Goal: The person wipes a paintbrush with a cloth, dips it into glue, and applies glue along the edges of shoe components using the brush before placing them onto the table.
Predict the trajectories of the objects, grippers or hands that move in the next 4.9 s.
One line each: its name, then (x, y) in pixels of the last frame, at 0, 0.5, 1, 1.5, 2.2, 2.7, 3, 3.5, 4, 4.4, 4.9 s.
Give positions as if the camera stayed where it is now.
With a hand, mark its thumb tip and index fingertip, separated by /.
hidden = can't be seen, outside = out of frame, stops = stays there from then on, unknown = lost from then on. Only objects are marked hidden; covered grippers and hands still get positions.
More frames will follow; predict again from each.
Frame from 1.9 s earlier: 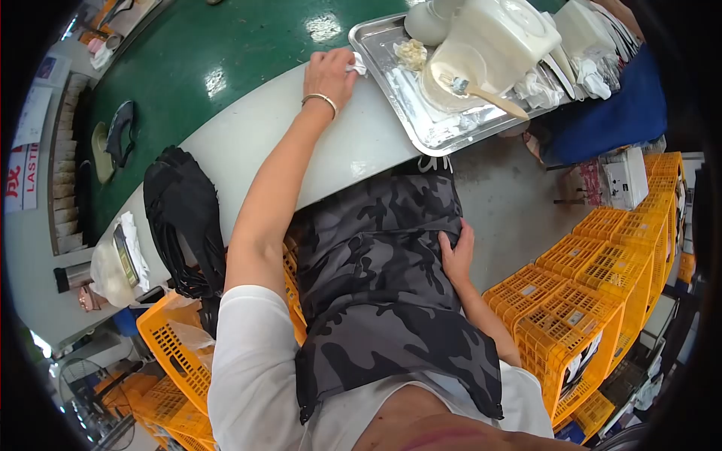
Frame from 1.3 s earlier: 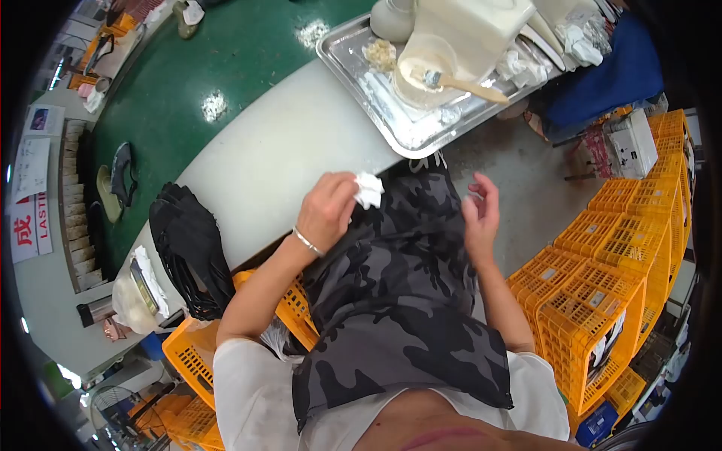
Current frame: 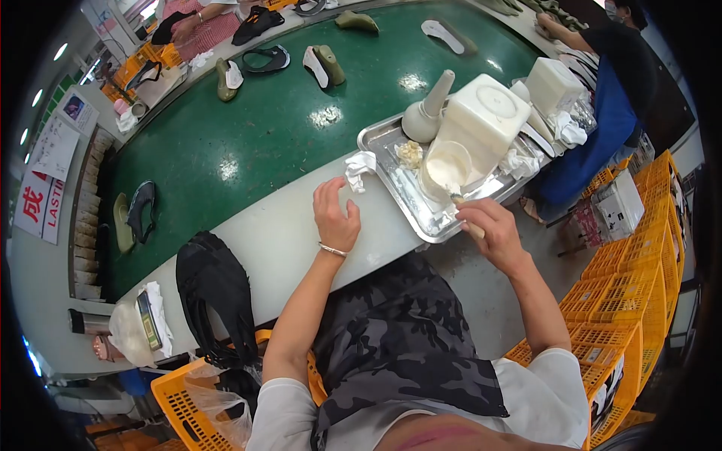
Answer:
wooden-handled paintbrush: (464, 211) (492, 180) (477, 203) (499, 210) (416, 169) (463, 190) (485, 174) (475, 203) (477, 210) (467, 223) (488, 194)
left hand: (348, 202)/(343, 181) (349, 199)/(344, 186) (354, 202)/(350, 188) (359, 204)/(352, 185) (378, 205)/(370, 182) (378, 204)/(370, 182) (378, 205)/(370, 183) (378, 205)/(371, 183) (378, 206)/(370, 184) (376, 206)/(369, 184) outside
right hand: (464, 224)/(465, 214) (519, 178)/(511, 171) (475, 206)/(481, 203) (512, 206)/(509, 209) (411, 174)/(408, 169) (470, 176)/(466, 180) (501, 173)/(494, 167) (476, 217)/(478, 211) (479, 209)/(481, 208) (486, 212)/(477, 219) (520, 193)/(511, 191)

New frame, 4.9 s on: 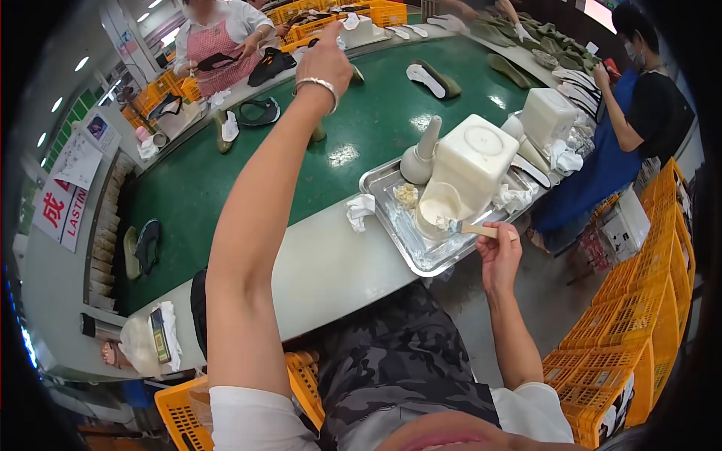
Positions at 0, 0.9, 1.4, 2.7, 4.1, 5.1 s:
wooden-handled paintbrush: (475, 229) (454, 235) (458, 249) (462, 241) (457, 231) (473, 236)
left hand: (337, 57)/(338, 36) (369, 214)/(366, 209) (367, 210)/(364, 199) stops
right hand: (504, 226)/(496, 225) (456, 246)/(459, 244) (467, 252)/(466, 255) (470, 235)/(468, 237) (459, 237)/(462, 234) (504, 237)/(491, 236)

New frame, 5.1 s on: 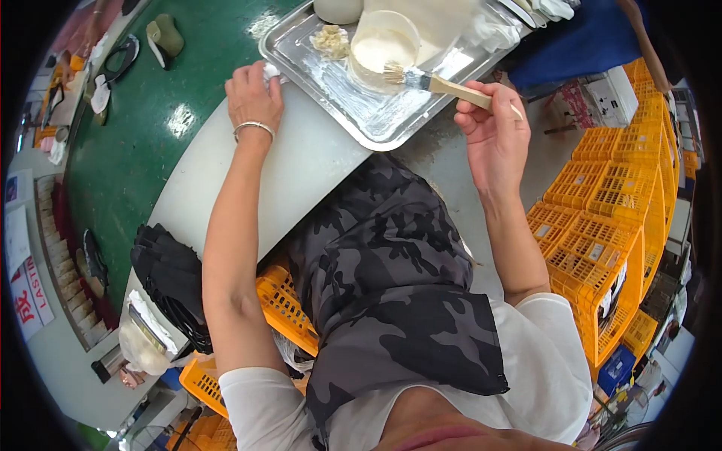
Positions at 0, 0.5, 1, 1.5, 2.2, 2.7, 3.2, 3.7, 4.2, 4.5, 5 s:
crumpled white cloth: (271, 72) (253, 117) (305, 133) (275, 145) (261, 139) (226, 162) (197, 191) (232, 162) (248, 160) (259, 156) (262, 141)
wooden-handled paintbrush: (451, 89) (430, 80) (337, 142) (308, 150) (296, 116) (258, 142) (228, 184) (272, 158) (288, 153) (304, 152) (302, 133)
left hand: (273, 77)/(262, 64) (227, 115)/(238, 118) (283, 131)/(297, 117) (283, 139)/(286, 120) (253, 120)/(266, 110) (217, 155)/(230, 147) (193, 188)/(190, 166) (233, 161)/(235, 143) (263, 153)/(249, 138) (270, 148)/(258, 133) (281, 148)/(264, 109)
right hand: (506, 92)/(483, 88) (474, 90)/(459, 81) (364, 178)/(353, 178) (346, 199)/(335, 206) (343, 134)/(325, 108) (279, 147)/(269, 152) (254, 182)/(262, 200) (302, 177)/(286, 165) (319, 170)/(296, 176) (341, 166)/(328, 187) (340, 141)/(315, 166)

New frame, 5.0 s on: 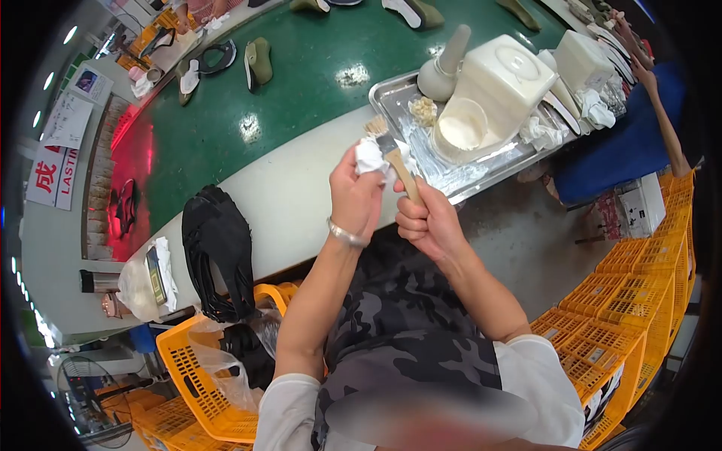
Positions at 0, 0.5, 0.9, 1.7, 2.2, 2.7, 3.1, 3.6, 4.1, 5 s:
crumpled white cloth: (371, 157) (390, 164) (383, 160) (381, 156) (372, 157) (370, 160) (376, 156) (369, 152) (376, 161) (377, 149)
wooden-handled paintbrush: (397, 163) (402, 170) (402, 167) (399, 169) (394, 172) (412, 166) (401, 166) (401, 171) (404, 169) (400, 155)
left hand: (382, 167)/(378, 137) (381, 158)/(388, 144) (369, 147)/(378, 137) (380, 149)/(389, 142) (375, 152)/(376, 143) (371, 153)/(373, 146) (379, 149)/(388, 140) (381, 149)/(386, 141) (375, 155)/(388, 151) (390, 150)/(399, 150)
right hand: (420, 179)/(399, 189) (422, 186)/(401, 196) (422, 185)/(400, 204) (406, 192)/(399, 194) (401, 192)/(392, 210) (431, 187)/(417, 208) (410, 192)/(404, 198) (403, 198)/(410, 202) (418, 187)/(403, 202) (411, 171)/(399, 196)

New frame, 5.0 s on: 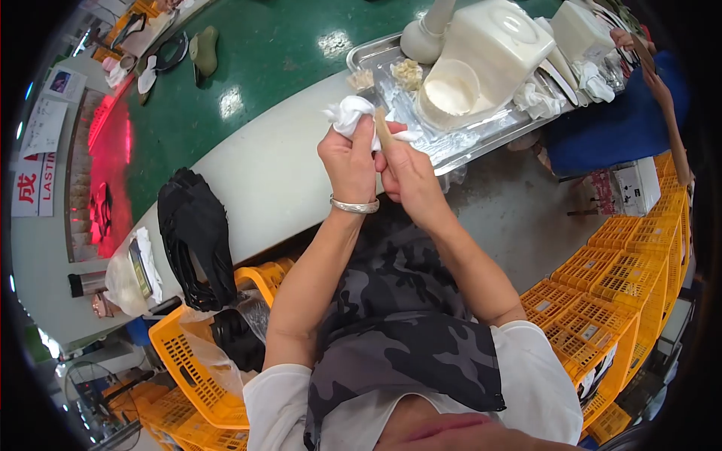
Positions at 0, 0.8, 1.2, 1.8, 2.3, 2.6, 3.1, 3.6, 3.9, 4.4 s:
crumpled white cloth: (354, 116) (335, 90) (351, 94) (359, 88) (351, 88) stops
wooden-handled paintbrush: (379, 122) (471, 24) (478, 5) outside outside outside (491, 35) (495, 90) (466, 85) (487, 81)
black shoe upper: (194, 225) (194, 225) (194, 225) (194, 225) (194, 225) (197, 223) (202, 224) (133, 271) (278, 227) (376, 196)
left hand: (367, 116)/(379, 116) (337, 93)/(329, 85) (346, 106)/(344, 84) (349, 101)/(354, 75) (219, 186)/(217, 199) (163, 243)/(154, 229) (172, 238)/(167, 217) (122, 269)/(122, 275) (276, 197)/(276, 188) (401, 147)/(407, 139)
right hand: (393, 139)/(380, 168) (492, 39)/(472, 60) outside outside outside outside (511, 56)/(500, 37) (504, 94)/(496, 86) (465, 87)/(464, 78) (506, 66)/(506, 59)

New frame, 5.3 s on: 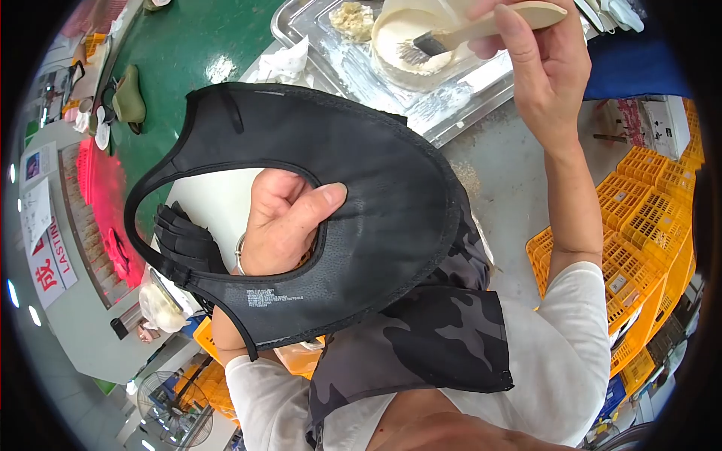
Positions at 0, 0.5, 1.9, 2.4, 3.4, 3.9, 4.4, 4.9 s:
wooden-handled paintbrush: hidden hidden (463, 27) (453, 32) (447, 34) (444, 35) (420, 30) (435, 32)
black shoe upper: (344, 203) (352, 202) (298, 178) (276, 195) (261, 204) (263, 213) (264, 190) (343, 182)
left hand: (336, 194)/(347, 147) (340, 193)/(355, 160) (214, 179)/(230, 136) (190, 218)/(192, 171) (189, 217)/(164, 183) (194, 212)/(167, 189) (221, 198)/(208, 187) (321, 166)/(320, 192)

